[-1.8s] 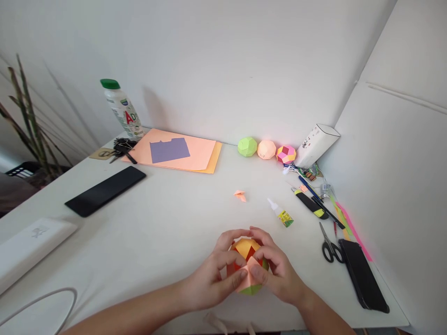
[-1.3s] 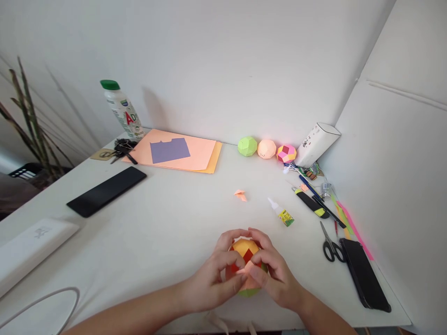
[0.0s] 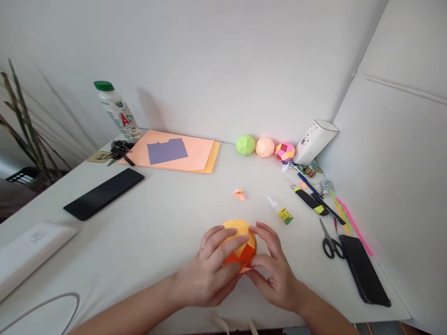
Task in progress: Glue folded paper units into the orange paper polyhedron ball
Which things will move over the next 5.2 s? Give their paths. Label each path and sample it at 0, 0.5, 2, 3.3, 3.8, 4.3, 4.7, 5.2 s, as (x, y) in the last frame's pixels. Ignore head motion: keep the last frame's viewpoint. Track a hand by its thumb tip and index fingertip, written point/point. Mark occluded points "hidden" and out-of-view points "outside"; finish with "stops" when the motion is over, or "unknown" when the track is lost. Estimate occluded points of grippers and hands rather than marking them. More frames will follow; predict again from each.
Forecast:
left hand: (235, 265)/(241, 269) (236, 267)/(241, 274) (240, 264)/(242, 268) (243, 269)/(245, 224) (242, 266)/(243, 225) (249, 281)/(243, 225) (243, 271)/(244, 225) (242, 267)/(246, 228)
right hand: (253, 266)/(248, 269) (257, 260)/(248, 265) (249, 255)/(243, 258) (257, 241)/(250, 246) (251, 242)/(252, 249) (246, 249)/(252, 256) (248, 248)/(244, 250) (246, 249)/(240, 252)

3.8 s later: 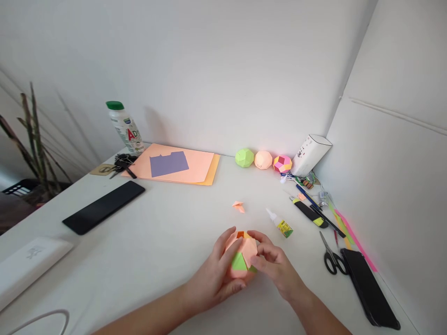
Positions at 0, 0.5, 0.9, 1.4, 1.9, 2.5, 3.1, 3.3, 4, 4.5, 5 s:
left hand: (242, 283)/(242, 238) (249, 300)/(242, 238) (243, 289)/(243, 238) (242, 285)/(245, 242) (242, 282)/(244, 243) (239, 281)/(244, 242) (239, 280)/(244, 242) (240, 281)/(244, 242) (239, 283)/(244, 242) (242, 283)/(244, 244) (245, 284)/(245, 244)
right hand: (250, 256)/(252, 264) (245, 264)/(252, 271) (247, 262)/(243, 265) (245, 264)/(239, 268) (244, 267)/(240, 274) (245, 268)/(243, 276) (244, 268)/(240, 274) (245, 266)/(238, 270) (247, 266)/(237, 261) (246, 265)/(234, 253) (245, 270)/(237, 264)

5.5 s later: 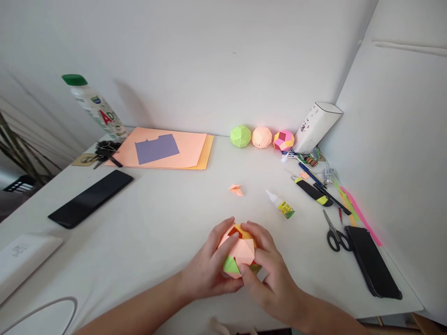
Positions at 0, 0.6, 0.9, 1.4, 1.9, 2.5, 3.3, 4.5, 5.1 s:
left hand: (243, 271)/(240, 234) (243, 269)/(241, 228) (244, 265)/(240, 226) (244, 262)/(237, 224) stops
right hand: (243, 265)/(236, 268) (242, 262)/(240, 258) (244, 256)/(252, 249) (250, 251)/(244, 262) (254, 244)/(254, 249) (245, 246)/(251, 258) (244, 247)/(244, 251) (238, 256)/(230, 231) (238, 257)/(232, 245)

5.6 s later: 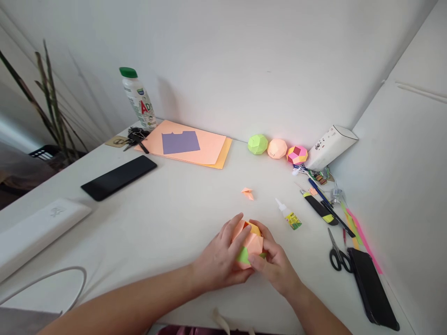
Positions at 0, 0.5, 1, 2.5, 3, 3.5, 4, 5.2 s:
orange, peach and green paper polyhedron ball: (247, 246) (248, 249) (247, 247) (246, 256) stops
left hand: (249, 262)/(253, 229) (250, 274)/(254, 229) (250, 268)/(259, 235) (244, 259)/(263, 242) (245, 263)/(259, 243) (243, 260)/(257, 242) (242, 260)/(256, 242) (240, 254)/(254, 245)
right hand: (249, 255)/(243, 250) (258, 257)/(262, 262) (254, 259)/(256, 261) (249, 260)/(252, 266) (254, 262)/(256, 277) (256, 260)/(264, 271) stops

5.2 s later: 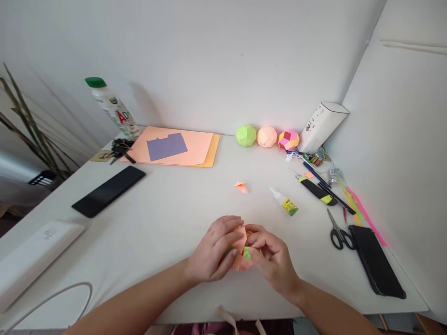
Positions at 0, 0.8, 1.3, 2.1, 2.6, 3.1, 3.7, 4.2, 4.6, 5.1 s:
left hand: (234, 248)/(246, 237) (237, 253)/(249, 230) (236, 254)/(248, 228) (236, 252)/(247, 233) stops
right hand: (249, 249)/(256, 260) (247, 252)/(248, 264) (246, 250)/(246, 251) (249, 248)/(245, 251) (248, 249)/(248, 247) (246, 247)/(242, 255) stops

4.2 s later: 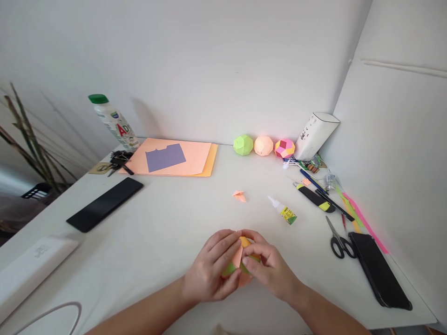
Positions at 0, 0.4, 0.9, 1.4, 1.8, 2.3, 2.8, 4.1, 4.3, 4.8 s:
left hand: (236, 267)/(246, 244) (235, 268)/(246, 246) (235, 267)/(246, 246) (231, 269)/(246, 248) (231, 268)/(245, 247) (231, 268)/(243, 246) (230, 272)/(243, 249) (241, 280)/(251, 252) (241, 282)/(251, 252) (242, 293)/(252, 255)
right hand: (241, 259)/(239, 266) (239, 260)/(238, 263) (239, 263)/(240, 265) (242, 266)/(240, 268) (243, 264)/(241, 266) (245, 266)/(246, 275) (243, 268)/(243, 274) (246, 265)/(249, 271) (244, 264)/(249, 271) (247, 263)/(246, 270)

